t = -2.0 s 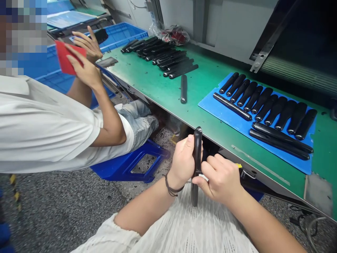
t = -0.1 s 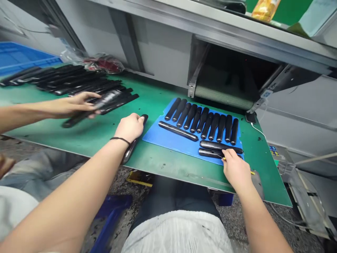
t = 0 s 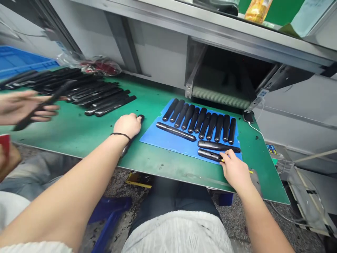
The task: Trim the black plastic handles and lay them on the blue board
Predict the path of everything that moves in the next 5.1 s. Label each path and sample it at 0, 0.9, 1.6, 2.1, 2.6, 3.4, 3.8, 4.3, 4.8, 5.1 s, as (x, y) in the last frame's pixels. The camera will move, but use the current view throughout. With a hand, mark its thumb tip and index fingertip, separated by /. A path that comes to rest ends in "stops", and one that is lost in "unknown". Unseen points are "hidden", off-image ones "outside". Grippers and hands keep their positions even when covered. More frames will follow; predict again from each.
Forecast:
black plastic handle: (216, 157) (96, 227) outside hidden hidden outside (68, 238) (79, 215) outside outside
yellow utility knife: (238, 167) (171, 226) (156, 192) (179, 167) (174, 189) (167, 205) (164, 212) (152, 215) outside (150, 217)
right hand: (224, 160)/(221, 154) (164, 220)/(167, 227) (152, 196)/(150, 194) (136, 207)/(167, 182) (126, 234)/(159, 202) outside/(155, 224) outside/(151, 233) (141, 220)/(138, 210) outside (143, 218)/(146, 220)

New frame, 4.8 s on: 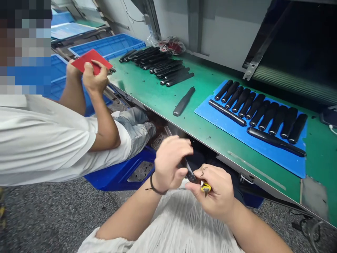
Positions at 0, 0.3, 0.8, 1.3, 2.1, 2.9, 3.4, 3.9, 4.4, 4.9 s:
black plastic handle: (184, 160) (176, 169) (185, 178) (189, 170) (202, 170) (198, 172) (194, 162) (180, 151) (164, 145) (163, 147)
yellow utility knife: (205, 187) (203, 171) (215, 169) (229, 168) (229, 164) (227, 170) (221, 176) (215, 177) (200, 167) (210, 164)
left hand: (184, 161)/(181, 152) (172, 163)/(179, 170) (186, 166)/(184, 174) (184, 155)/(187, 171) (199, 166)/(198, 179) (199, 144)/(198, 163) (192, 130)/(196, 151) (169, 121)/(179, 135) (147, 126)/(157, 133) (148, 129)/(157, 137)
right hand: (189, 186)/(195, 186) (198, 169)/(200, 172) (179, 203)/(200, 183) (186, 181)/(204, 177) (200, 171)/(219, 169) (195, 181)/(208, 175) (187, 191)/(203, 183) (181, 188)/(197, 186) (192, 167)/(192, 165) (192, 159)/(193, 157)

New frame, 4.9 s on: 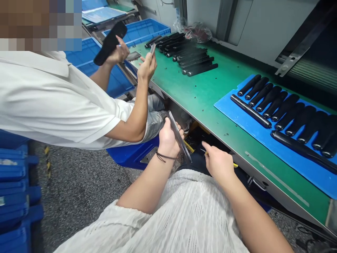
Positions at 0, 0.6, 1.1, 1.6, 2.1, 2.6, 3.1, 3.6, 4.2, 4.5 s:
black plastic handle: (180, 136) (194, 144) (195, 159) (200, 163) (202, 163) (199, 167) (204, 166) (209, 166) (214, 164) (213, 161)
yellow utility knife: (223, 161) (215, 174) (212, 168) (222, 172) (232, 173) (228, 169) (253, 160) (236, 170) (263, 176) (234, 173)
left hand: (167, 116)/(175, 125) (193, 135)/(189, 130) (194, 146)/(193, 155) (199, 148)/(196, 157) (196, 148)/(197, 158) (217, 152)/(198, 168) unknown
right hand: (205, 153)/(206, 151) (201, 166)/(204, 166) (208, 170)/(205, 169) (195, 179)/(214, 177) (197, 180)/(215, 180) (212, 178)/(220, 172) (208, 181)/(229, 177) (218, 188)/(227, 175) (210, 174)/(231, 183) (222, 171)/(229, 175)

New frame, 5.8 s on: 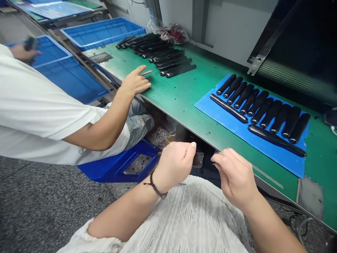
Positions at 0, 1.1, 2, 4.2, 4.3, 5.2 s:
black plastic handle: (196, 160) (208, 162) (213, 146) (177, 92) stops
black plastic handle: hidden hidden hidden hidden (279, 138) (166, 142)
yellow utility knife: (219, 165) (246, 162) (249, 130) hidden (336, 134) (201, 170)
left hand: (195, 142)/(186, 162) (210, 154)/(196, 171) (217, 130)/(207, 152) (258, 111)/(261, 97) (277, 134)/(292, 137) (160, 129)/(174, 120)
right hand: (217, 164)/(212, 166) (204, 166)/(222, 171) (230, 128)/(240, 140) unknown

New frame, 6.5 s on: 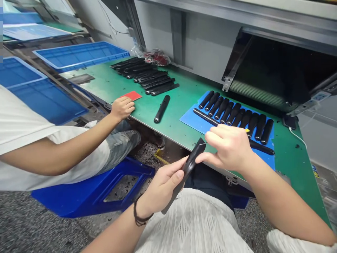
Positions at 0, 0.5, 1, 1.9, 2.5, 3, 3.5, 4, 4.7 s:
black plastic handle: (185, 174) (188, 167) (188, 160) (176, 153) (152, 155) (153, 164) (165, 188) (173, 189) (178, 187)
yellow utility knife: (232, 136) (221, 155) (215, 163) (205, 178) (185, 174) (186, 198) (190, 188) (204, 178) (204, 170)
left hand: (185, 169)/(195, 158) (189, 157)/(198, 149) (189, 149)/(199, 146) (174, 139)/(181, 140) (144, 145)/(154, 141) (140, 160)/(118, 134) (164, 172)/(166, 186) (171, 173)/(172, 185) (178, 162)/(185, 177)
right hand: (194, 156)/(213, 147) (188, 164)/(204, 160) (181, 177)/(197, 170) (170, 195)/(189, 188) (178, 175)/(178, 158) (171, 196)/(172, 196) (182, 195)/(181, 192) (168, 213)/(190, 198) (192, 171)/(194, 170)

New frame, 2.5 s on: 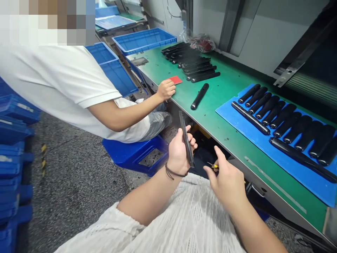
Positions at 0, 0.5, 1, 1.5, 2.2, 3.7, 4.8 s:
black plastic handle: (186, 139) (195, 148) (200, 174) (207, 178) (211, 177) (223, 162) (187, 142)
yellow utility knife: (215, 167) (224, 193) (226, 184) (243, 179) (244, 172) (249, 178) (232, 176)
left hand: (182, 128)/(191, 126) (186, 140)/(171, 111) (204, 159)/(198, 172) (209, 162)/(204, 173) (216, 153)/(218, 170) (229, 130)/(225, 152) (178, 122)/(184, 130)
right hand: (207, 166)/(211, 149) (210, 185)/(208, 185) (217, 187)/(215, 183) (203, 198)/(221, 193) (230, 167)/(232, 167) (212, 180)/(225, 180) (223, 171)/(211, 158)

